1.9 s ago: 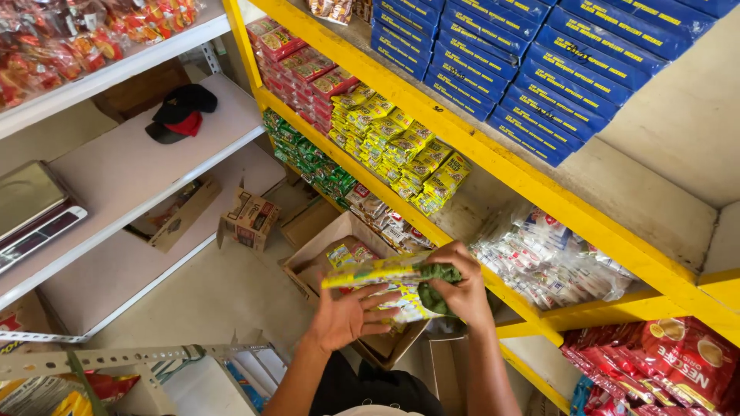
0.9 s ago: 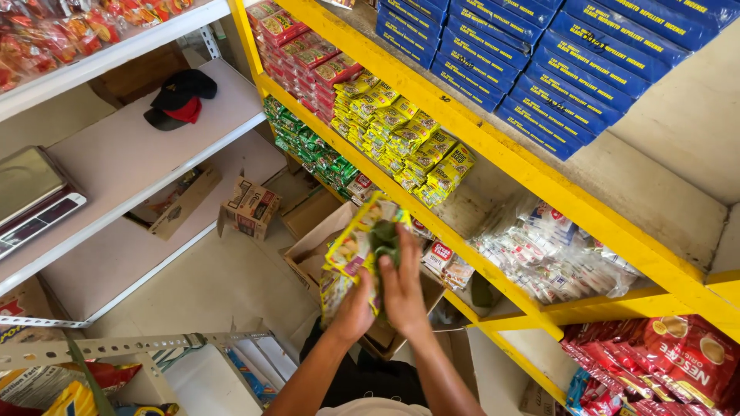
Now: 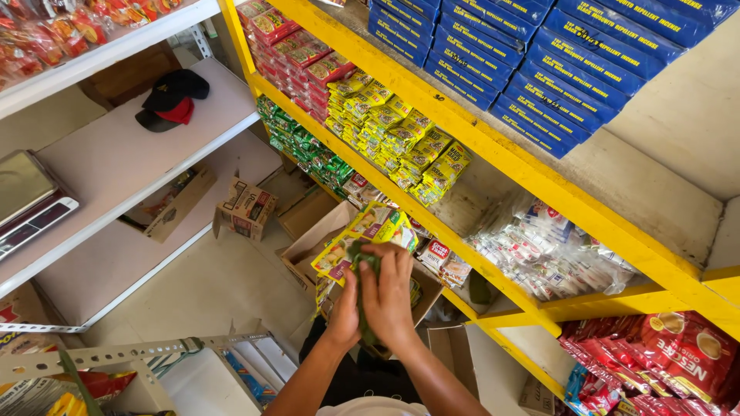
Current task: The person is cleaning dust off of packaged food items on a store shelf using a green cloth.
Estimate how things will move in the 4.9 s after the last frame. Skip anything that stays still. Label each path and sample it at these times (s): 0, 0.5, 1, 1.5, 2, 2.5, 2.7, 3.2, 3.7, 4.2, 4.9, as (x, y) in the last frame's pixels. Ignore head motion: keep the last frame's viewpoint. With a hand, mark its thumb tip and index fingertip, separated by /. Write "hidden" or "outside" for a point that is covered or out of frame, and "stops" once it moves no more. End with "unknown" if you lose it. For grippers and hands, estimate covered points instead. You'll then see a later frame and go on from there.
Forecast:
strip of yellow seasoning sachets: (361, 245) (381, 277) (370, 258) (371, 259) (371, 267) (371, 265) (376, 268) (378, 270) (386, 267) stops
green cloth: (363, 272) (448, 211) (382, 265) (409, 248) (413, 244) (396, 283) (426, 257) (436, 251) (450, 258) (450, 261) (463, 265)
left hand: (346, 273)/(379, 264) (360, 275)/(396, 262) (355, 265)/(389, 258) (354, 271)/(387, 249) (351, 278)/(381, 256) (347, 280)/(378, 259) (350, 280)/(382, 261) (348, 281)/(376, 263) (368, 268)/(360, 292) (366, 269)/(345, 254) (368, 310)/(382, 292)
right hand: (360, 265)/(364, 250) (480, 196)/(492, 187) (373, 274)/(376, 244) (399, 246)/(412, 228) (406, 240)/(420, 226) (391, 273)/(399, 257) (422, 247)/(433, 239) (433, 240)/(446, 227) (432, 243)/(442, 227) (435, 249)/(444, 231) (452, 252)/(459, 233)

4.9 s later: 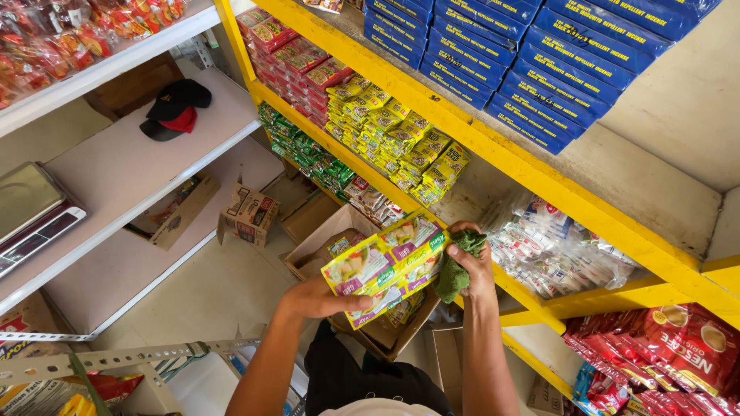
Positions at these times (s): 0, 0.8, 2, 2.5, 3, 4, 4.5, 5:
strip of yellow seasoning sachets: (384, 266) (367, 247) (369, 276) (364, 275) (369, 271) (372, 273) (364, 281) (365, 280)
green cloth: (459, 261) (419, 224) (393, 236) (376, 258) (380, 257) (396, 231) (383, 251) (377, 269)
left hand: (364, 308)/(378, 290) (343, 255)/(362, 238) (321, 266)/(387, 237) (358, 274)/(387, 265) (342, 269)/(391, 249) (343, 265)/(398, 261) (339, 270)/(379, 250) (335, 272)/(377, 261)
right hand: (447, 248)/(455, 230) (415, 224)/(429, 208) (389, 230)/(390, 214) (367, 257)/(367, 243) (375, 259)/(377, 248) (391, 225)/(396, 214) (374, 256)/(384, 241) (369, 279)/(378, 261)

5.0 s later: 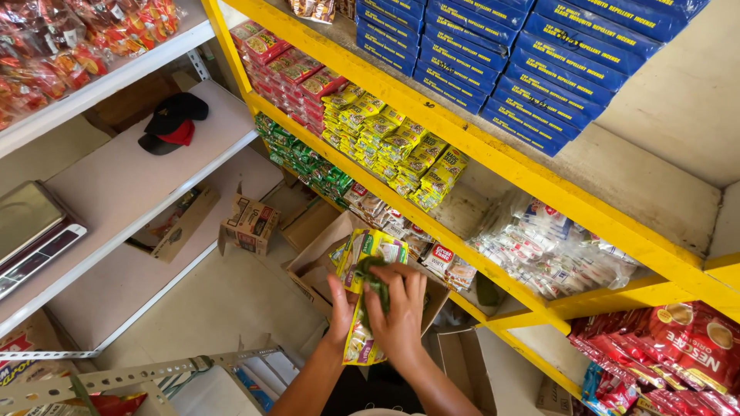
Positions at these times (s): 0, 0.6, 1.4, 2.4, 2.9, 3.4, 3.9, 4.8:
strip of yellow seasoning sachets: (363, 289) (363, 291) (380, 279) (359, 262) (361, 265) (381, 266) (382, 264) (376, 275)
green cloth: (373, 277) (386, 288) (427, 261) (386, 242) (383, 261) (379, 303) (382, 303) (415, 268)
left hand: (332, 281)/(374, 269) (319, 274)/(379, 259) (357, 263)/(377, 259) (332, 257)/(380, 242) (340, 266)/(390, 255) (346, 268)/(396, 273) (347, 272)/(404, 285) (358, 277)/(404, 261)
right hand: (366, 288)/(374, 269) (377, 295)/(388, 277) (403, 265)/(411, 239) (375, 250)/(383, 234) (371, 269)/(379, 251) (368, 307)/(376, 292) (370, 307)/(380, 292) (402, 262)/(416, 251)

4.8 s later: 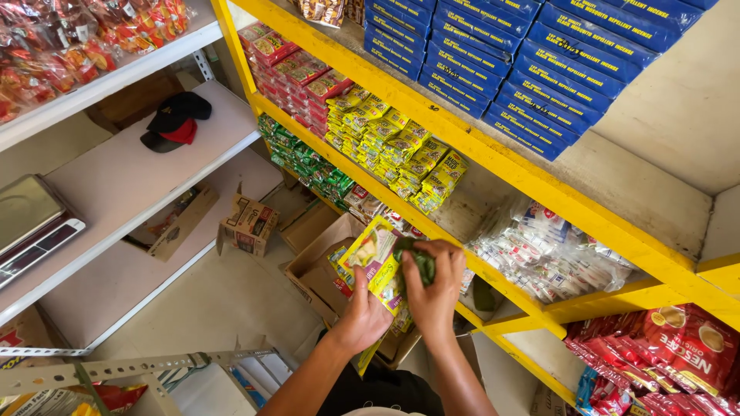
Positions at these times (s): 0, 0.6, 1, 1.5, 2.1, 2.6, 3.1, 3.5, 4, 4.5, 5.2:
strip of yellow seasoning sachets: (377, 268) (385, 275) (386, 254) (373, 281) (383, 283) (391, 288) (392, 288) (395, 278) (389, 284) (374, 241) (373, 258)
green cloth: (416, 261) (431, 265) (373, 284) (393, 258) (406, 248) (419, 252) (407, 290) (430, 275) (428, 255) (378, 274) (375, 271)
left hand: (360, 269)/(406, 255) (379, 254)/(410, 230) (351, 253)/(390, 244) (355, 263)/(397, 253) (362, 264)/(404, 249) (375, 268)/(411, 250) (365, 270)/(413, 238) (388, 263)/(377, 213) (395, 246)/(406, 247) (338, 260)/(385, 260) (339, 271)/(389, 236)
right hand: (404, 255)/(418, 245) (416, 255)/(424, 245) (360, 290)/(370, 275) (383, 257)/(392, 246) (399, 242)/(411, 233) (409, 246)/(418, 238) (369, 308)/(410, 267) (419, 258)/(428, 237) (403, 257)/(414, 230) (363, 305)/(362, 276) (364, 276)/(366, 262)

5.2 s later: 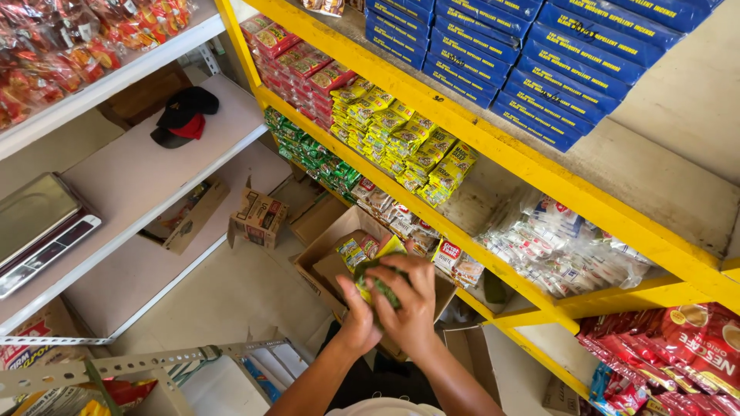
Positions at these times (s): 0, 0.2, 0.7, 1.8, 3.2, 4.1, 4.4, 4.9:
strip of yellow seasoning sachets: (376, 266) (379, 291) (383, 293) (378, 293) (389, 283) (401, 255) (374, 267) (379, 267)
green cloth: (377, 281) (398, 261) (404, 260) (401, 264) (420, 247) (390, 276) (396, 267) (393, 270)
left hand: (340, 280)/(393, 242) (346, 288)/(394, 255) (347, 290)/(399, 263) (357, 281)/(395, 260) (399, 320)/(402, 275) (344, 284)/(401, 271) (341, 284)/(401, 258) (342, 289)/(401, 266)
right hand: (366, 285)/(368, 271) (386, 260)/(391, 249) (393, 259)/(398, 248) (391, 263)/(397, 253) (405, 244)/(422, 232) (364, 298)/(371, 279) (382, 269)/(388, 250) (380, 272)/(387, 254)

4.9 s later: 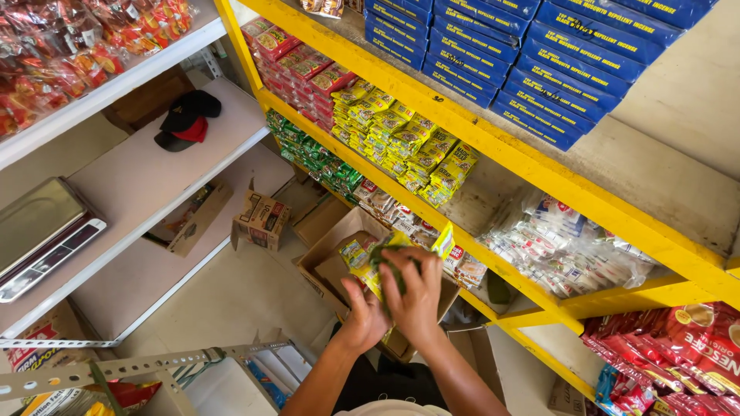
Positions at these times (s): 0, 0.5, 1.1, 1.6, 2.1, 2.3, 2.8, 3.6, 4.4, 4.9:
strip of yellow seasoning sachets: (379, 263) (388, 255) (378, 255) (380, 252) (382, 253) (379, 261) (399, 271) (396, 251) (410, 256) (411, 253)
green cloth: (393, 266) (382, 284) (389, 275) (383, 288) (385, 290) (414, 268) (440, 261) (396, 266) (391, 303) (397, 299)
left hand: (343, 286)/(401, 263) (348, 289)/(400, 284) (350, 289)/(411, 283) (346, 288)/(403, 283) (350, 293)/(399, 278) (367, 297)/(403, 262) (397, 310)/(413, 285) (367, 282)/(400, 261) (360, 298)/(410, 296) (361, 300)/(411, 285)
right hand: (380, 268)/(387, 250) (370, 287)/(377, 273) (378, 275)/(384, 262) (373, 295)/(379, 281) (372, 299)/(380, 286) (406, 265)/(420, 250) (425, 252)/(437, 244) (395, 278)/(394, 257) (384, 307)/(389, 293) (388, 303)/(395, 293)

